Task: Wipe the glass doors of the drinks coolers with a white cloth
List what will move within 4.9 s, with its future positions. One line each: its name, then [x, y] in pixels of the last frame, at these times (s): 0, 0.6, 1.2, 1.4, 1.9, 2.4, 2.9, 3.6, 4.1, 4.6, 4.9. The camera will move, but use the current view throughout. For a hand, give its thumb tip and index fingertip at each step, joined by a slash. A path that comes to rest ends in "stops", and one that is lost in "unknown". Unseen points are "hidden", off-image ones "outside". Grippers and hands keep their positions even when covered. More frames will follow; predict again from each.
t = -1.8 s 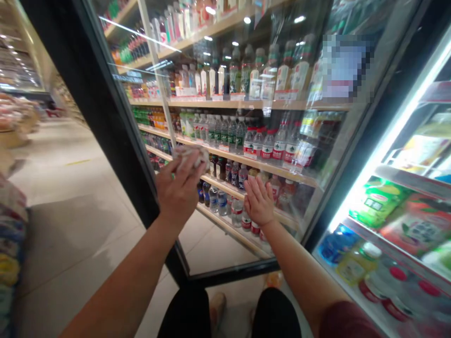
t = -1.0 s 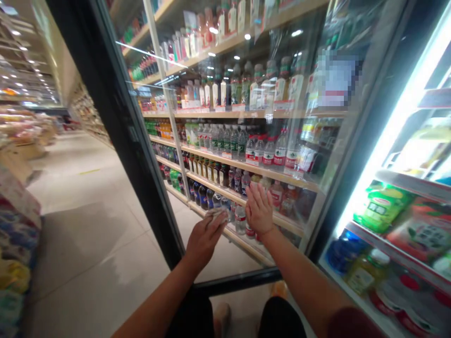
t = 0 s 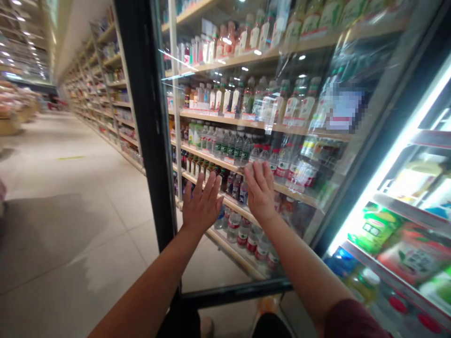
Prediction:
white cloth: [254, 172] [236, 193] [252, 172] [254, 172] [250, 186] [267, 195] [278, 201] [299, 181] [311, 181] [309, 177] [272, 200]
right hand: [251, 188]/[244, 173] [241, 197]/[229, 186] [251, 187]/[244, 171] [249, 187]/[247, 168] [248, 199]/[238, 185] [264, 204]/[255, 192] [274, 212]/[268, 200] [294, 197]/[296, 181] [304, 198]/[312, 182] [303, 190]/[311, 173] [271, 208]/[265, 193]

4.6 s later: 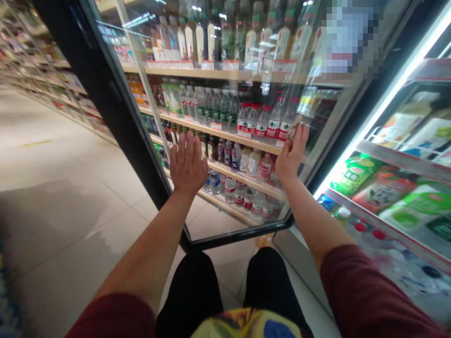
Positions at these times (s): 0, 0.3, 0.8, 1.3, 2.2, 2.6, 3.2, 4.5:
white cloth: [296, 131] [258, 159] [250, 144] [259, 117] [255, 103] [250, 138] [235, 142] [257, 145]
right hand: [289, 145]/[298, 126] [258, 167]/[252, 152] [253, 154]/[245, 139] [258, 129]/[252, 106] [252, 125]/[253, 95] [252, 150]/[248, 127] [239, 150]/[222, 135] [253, 164]/[241, 146]

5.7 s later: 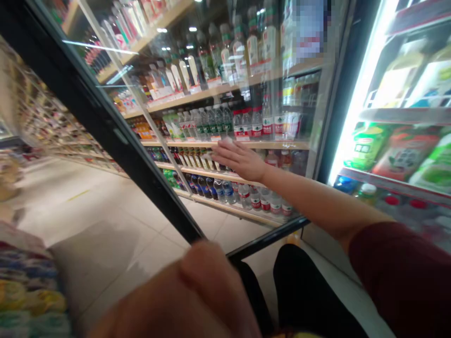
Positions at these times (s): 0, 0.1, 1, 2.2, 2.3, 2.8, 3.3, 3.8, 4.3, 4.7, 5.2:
white cloth: [225, 148] [231, 133] [247, 140] [254, 157] [242, 177] [219, 194] [220, 162] [216, 174] [208, 170] [219, 173] [234, 157]
right hand: [235, 152]/[214, 144] [242, 144]/[223, 132] [252, 143]/[245, 137] [252, 168]/[244, 161] [245, 181]/[235, 179] [224, 198]/[216, 200] [221, 185]/[210, 167] [251, 162]/[252, 144] stops

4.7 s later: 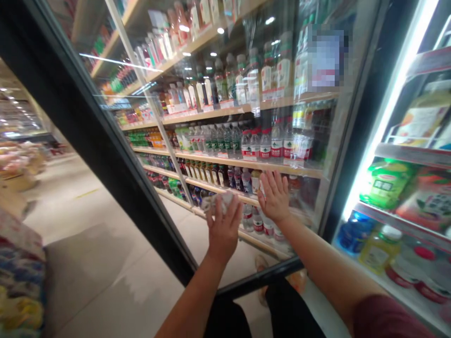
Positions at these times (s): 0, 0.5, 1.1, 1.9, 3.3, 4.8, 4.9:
white cloth: [221, 202] [239, 188] [242, 188] [212, 184] [199, 145] [201, 183] [202, 191]
left hand: [230, 212]/[237, 197] [238, 200]/[247, 188] [246, 199]/[255, 190] [216, 200]/[224, 187] [203, 166]/[211, 149] [201, 201]/[214, 189] [203, 206]/[214, 194]

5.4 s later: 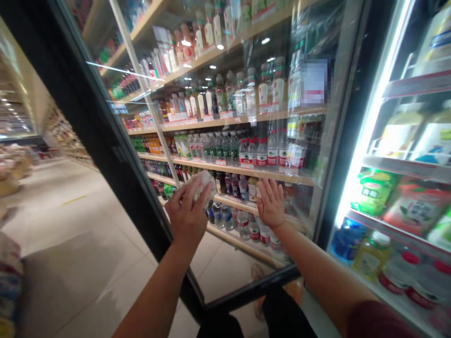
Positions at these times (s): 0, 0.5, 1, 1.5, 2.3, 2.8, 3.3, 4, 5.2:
white cloth: [202, 185] [203, 183] [199, 164] [210, 162] [246, 194] [254, 208] [266, 205] [286, 174] [274, 191]
left hand: [204, 201]/[216, 189] [203, 199]/[215, 185] [201, 185]/[211, 170] [213, 181]/[223, 166] [243, 205]/[254, 194] [230, 212]/[227, 198] stops
right hand: [259, 199]/[258, 183] [259, 199]/[259, 183] [259, 199]/[259, 183] [259, 199]/[258, 184] [262, 202]/[262, 184] [253, 215]/[245, 206] [265, 212]/[260, 202] [285, 190]/[287, 175] [276, 199]/[276, 184]

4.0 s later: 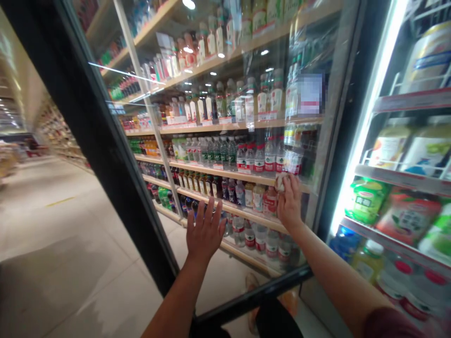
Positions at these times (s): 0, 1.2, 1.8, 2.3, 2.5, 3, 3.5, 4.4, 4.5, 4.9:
white cloth: [283, 181] [271, 198] [231, 191] [249, 169] [245, 199] [254, 200] [273, 194] [305, 195] [310, 182] [270, 198]
right hand: [282, 197]/[285, 183] [273, 206]/[274, 191] [239, 204]/[228, 189] [249, 188]/[242, 172] [249, 207]/[239, 196] [256, 208]/[246, 196] [273, 203]/[271, 190] [300, 199]/[309, 185] [302, 189]/[311, 176] [267, 207]/[265, 193]

